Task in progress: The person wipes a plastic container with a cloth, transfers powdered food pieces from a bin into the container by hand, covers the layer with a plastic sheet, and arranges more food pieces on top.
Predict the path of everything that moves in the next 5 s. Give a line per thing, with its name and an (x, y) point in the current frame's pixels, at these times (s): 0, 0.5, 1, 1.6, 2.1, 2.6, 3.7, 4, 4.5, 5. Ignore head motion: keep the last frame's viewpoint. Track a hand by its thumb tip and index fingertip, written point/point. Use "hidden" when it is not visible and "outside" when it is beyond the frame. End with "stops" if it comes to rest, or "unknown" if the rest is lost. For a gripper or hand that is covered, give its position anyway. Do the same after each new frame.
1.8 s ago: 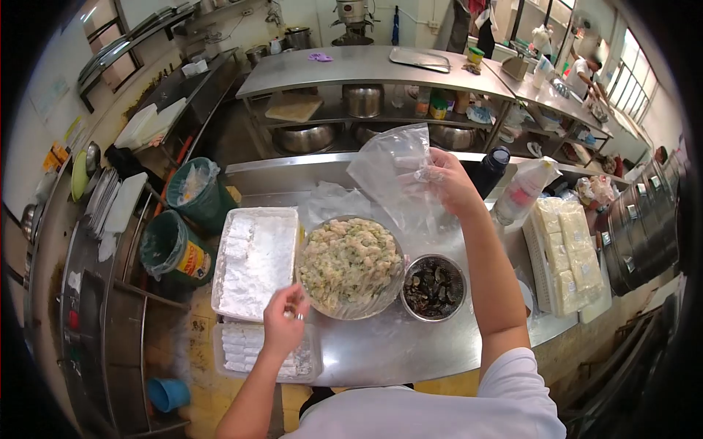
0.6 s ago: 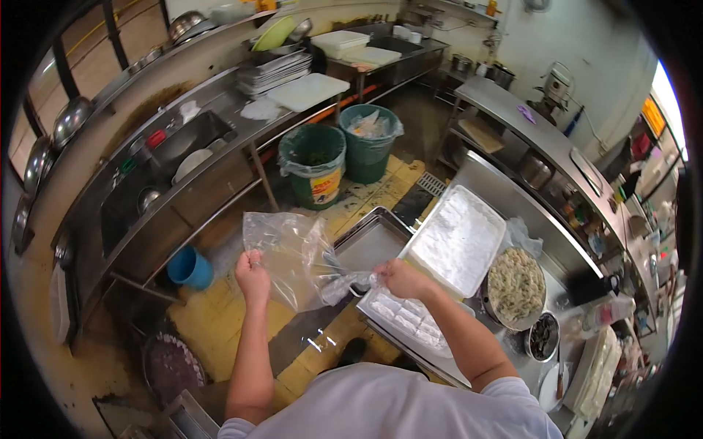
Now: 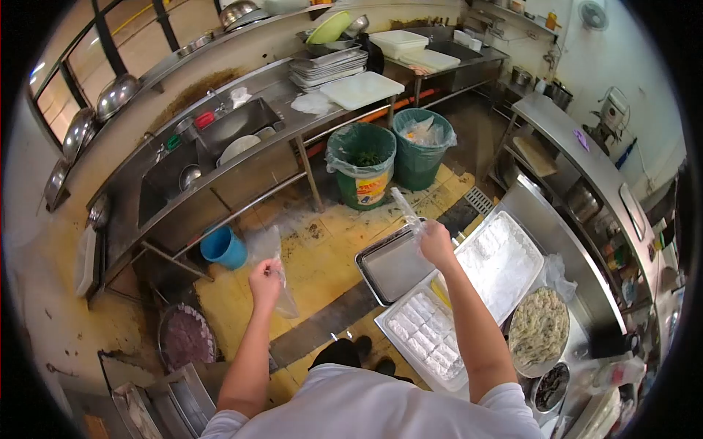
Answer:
clear plastic sheet: (272, 269) (332, 225) (327, 199) (348, 191) (406, 282) (443, 336) (447, 331) (448, 334) (444, 336) (432, 334)
narrow clear plastic strip: (408, 212) (370, 175) (359, 127) hidden hidden hidden hidden hidden hidden hidden
left hand: (276, 262)/(278, 264) (326, 216)/(326, 216) (315, 189)/(312, 191) (334, 153)/(350, 158) (374, 258)/(379, 263) (436, 312)/(441, 308) (455, 290)/(453, 295) (448, 296)/(454, 296) (447, 295)/(444, 304) (429, 306)/(432, 292)
right hand: (425, 234)/(423, 234) (375, 173)/(375, 176) (362, 143)/(363, 148) (378, 187)/(363, 191) (437, 320)/(467, 303) (479, 366)/(501, 334) (490, 330)/(489, 330) (495, 338)/(493, 335) (490, 340)/(487, 339) (471, 344)/(479, 341)

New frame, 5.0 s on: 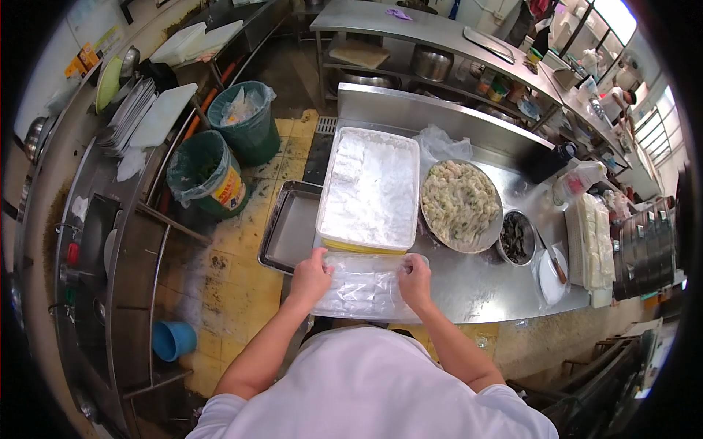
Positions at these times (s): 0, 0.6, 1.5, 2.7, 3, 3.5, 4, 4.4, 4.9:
clear plastic sheet: (360, 283) (359, 286) (375, 285) (363, 283) stops
flour-coated food roll: hidden hidden hidden hidden hidden (347, 167) (381, 180) (373, 193) (384, 197)
left hand: (331, 268)/(324, 254) (343, 286)/(345, 266) (355, 302)/(358, 277) (351, 300)/(349, 278) stops
right hand: (401, 268)/(406, 260) (371, 299)/(365, 279) (410, 286)/(414, 275) (376, 193)/(375, 193) (351, 160)/(355, 166) (346, 173)/(354, 164) (380, 179)/(387, 173) (372, 197)/(371, 185) (397, 203)/(386, 200)

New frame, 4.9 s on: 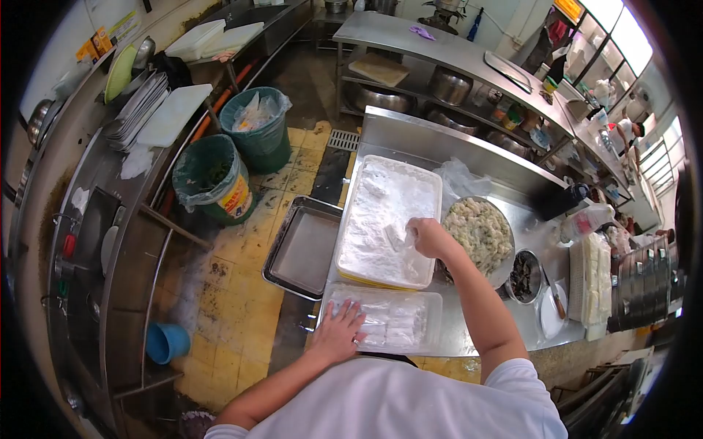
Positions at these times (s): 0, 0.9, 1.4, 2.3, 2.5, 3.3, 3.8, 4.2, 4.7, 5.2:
flour-coated food roll: (408, 236) (401, 261) (347, 292) stops
flour-coated food roll: (393, 236) (393, 236) (393, 236) (393, 236) (391, 236) (402, 260) (347, 311) (342, 307) stops
left hand: (364, 335)/(363, 315) (359, 337)/(357, 321) (357, 342)/(354, 325) (348, 340)/(347, 324) (349, 337)/(347, 319) (334, 335)/(335, 326) (319, 313)/(319, 304) (330, 328)/(329, 317) (332, 322)/(331, 312) (332, 322)/(332, 309)
right hand: (419, 242)/(408, 237) (408, 266)/(404, 252) (356, 299)/(362, 287) (369, 282)/(377, 269) (389, 239)/(397, 226) (405, 259)/(406, 249) (347, 322)/(352, 310) (348, 329)/(354, 319) (359, 306)/(366, 297) (370, 198)/(374, 188)

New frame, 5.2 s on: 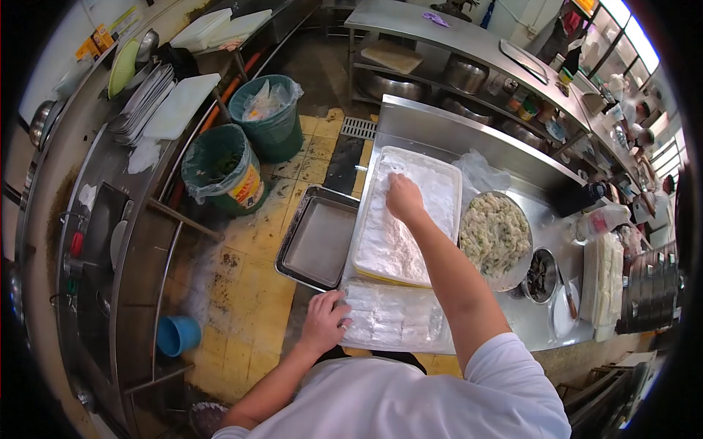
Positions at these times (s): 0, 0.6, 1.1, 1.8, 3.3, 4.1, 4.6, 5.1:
flour-coated food roll: (391, 184) (412, 222) (388, 307) (360, 317) stops
flour-coated food roll: hidden hidden hidden hidden (427, 202) (371, 324) (356, 329) (360, 330)
left hand: (348, 322)/(348, 309) (349, 326)/(349, 304) (343, 323)/(339, 303) (347, 333)/(348, 321) (365, 325)/(362, 307) (337, 316)/(337, 304) (346, 340)/(346, 336) (349, 340)/(351, 323)
right hand: (388, 192)/(392, 181) (415, 230)/(416, 218) (391, 312)/(398, 300) (367, 337)/(372, 327) (429, 207)/(432, 199) (370, 329)/(371, 318) (364, 344)/(366, 340) (373, 329)/(379, 320)

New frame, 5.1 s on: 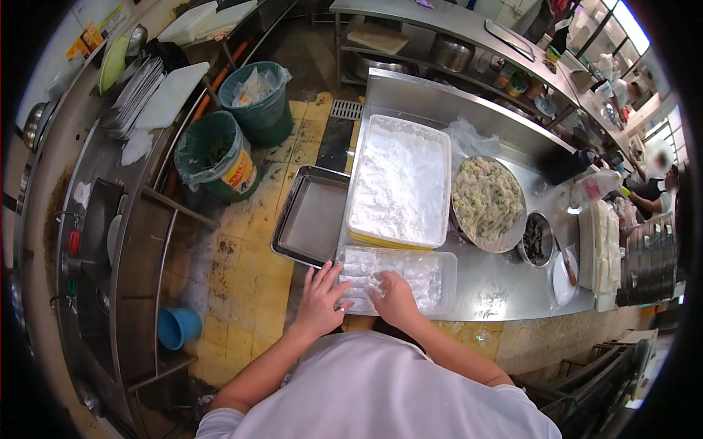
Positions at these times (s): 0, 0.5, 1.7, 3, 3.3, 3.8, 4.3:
flour-coated food roll: hidden hidden (404, 196) (392, 259) stops
left hand: (348, 303)/(349, 286) (362, 296)/(357, 267) (362, 296)/(357, 266) (361, 297)/(359, 270) (361, 296)/(359, 271) (388, 292)/(388, 264) (389, 289)/(386, 265)
right hand: (372, 291)/(377, 282) (384, 246)/(388, 231) (405, 198)/(396, 183) (395, 272)/(402, 255) (392, 282)/(398, 259) (399, 238)/(403, 222) (366, 212)/(364, 198)

